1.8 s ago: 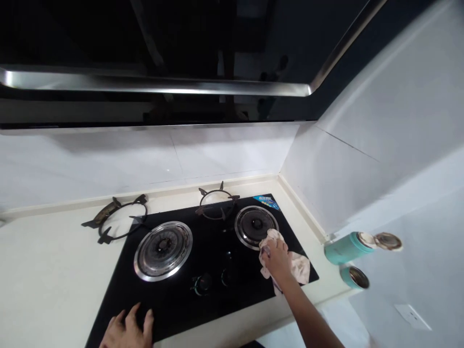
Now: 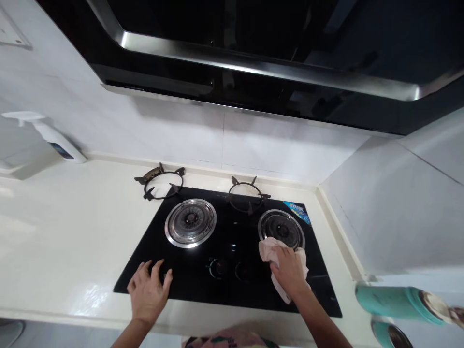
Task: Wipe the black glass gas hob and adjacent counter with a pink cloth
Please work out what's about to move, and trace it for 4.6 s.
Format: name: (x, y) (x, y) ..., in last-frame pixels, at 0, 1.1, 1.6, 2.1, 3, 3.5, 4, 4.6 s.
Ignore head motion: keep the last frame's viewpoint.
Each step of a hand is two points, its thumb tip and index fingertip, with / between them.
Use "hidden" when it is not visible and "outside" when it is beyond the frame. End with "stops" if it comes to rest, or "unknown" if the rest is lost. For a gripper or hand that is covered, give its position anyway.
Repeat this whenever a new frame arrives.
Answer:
pink cloth: (281, 262) (306, 263) (312, 235) (319, 279) (244, 312) (251, 282) (257, 257) (226, 244)
left hand: (166, 269)/(160, 261) (168, 266)/(161, 260) (170, 263)/(161, 257) (170, 262)/(163, 256) (134, 280)/(137, 271) (102, 281)/(102, 273) stops
right hand: (274, 262)/(271, 251) (293, 258)/(304, 247) (305, 234)/(310, 225) (311, 275)/(318, 266) (234, 320)/(236, 303) unknown

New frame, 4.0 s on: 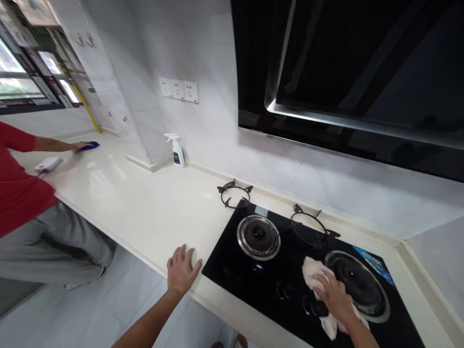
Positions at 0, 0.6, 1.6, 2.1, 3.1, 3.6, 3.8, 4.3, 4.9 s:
pink cloth: (325, 293) (289, 266) (264, 214) (277, 228) (219, 271) (310, 345) outside outside (234, 325)
right hand: (320, 286)/(313, 278) (285, 272)/(281, 265) (257, 218)/(258, 211) (271, 228)/(269, 221) (210, 287)/(207, 270) outside/(303, 342) outside unknown

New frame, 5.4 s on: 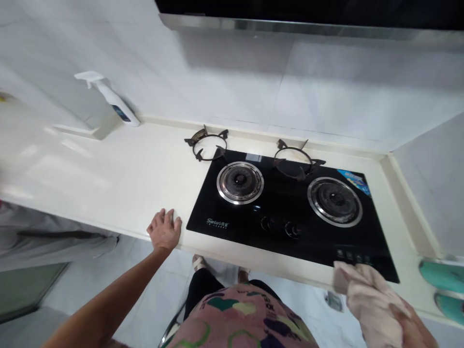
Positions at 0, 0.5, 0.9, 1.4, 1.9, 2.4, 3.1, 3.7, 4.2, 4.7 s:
pink cloth: (370, 298) (311, 276) (179, 236) (147, 235) (174, 226) (181, 214) (225, 214) (185, 188) (179, 205) (179, 205)
left hand: (177, 218)/(172, 211) (178, 219)/(173, 211) (158, 228)/(162, 218) (106, 251)/(120, 244) (162, 245)/(163, 227) (179, 208)/(185, 202) (233, 226)/(241, 213) (193, 182)/(193, 175) (163, 183)/(166, 175) (138, 171)/(138, 166)
right hand: (378, 307)/(377, 281) (308, 267)/(321, 259) (171, 250)/(180, 227) (158, 223)/(158, 217) (242, 234)/(246, 228) (240, 231)/(244, 223) (240, 231)/(244, 223) (240, 230)/(244, 222) (241, 231)/(245, 222) (233, 206)/(233, 199)

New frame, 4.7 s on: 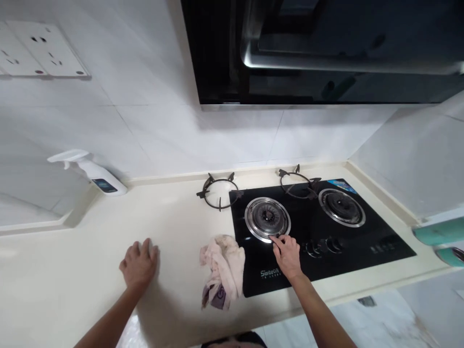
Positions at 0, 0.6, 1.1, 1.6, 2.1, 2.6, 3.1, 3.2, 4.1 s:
pink cloth: (223, 271) (223, 271) (223, 271) (220, 261) (253, 261) (246, 264) (291, 270) (281, 268) (283, 251)
right hand: (277, 245)/(271, 238) (275, 246)/(269, 239) (260, 255)/(258, 252) (240, 268)/(235, 262) (269, 245)/(260, 246) (262, 264)/(260, 250) (322, 240)/(312, 238) (309, 235)/(308, 231) (271, 203)/(273, 199)

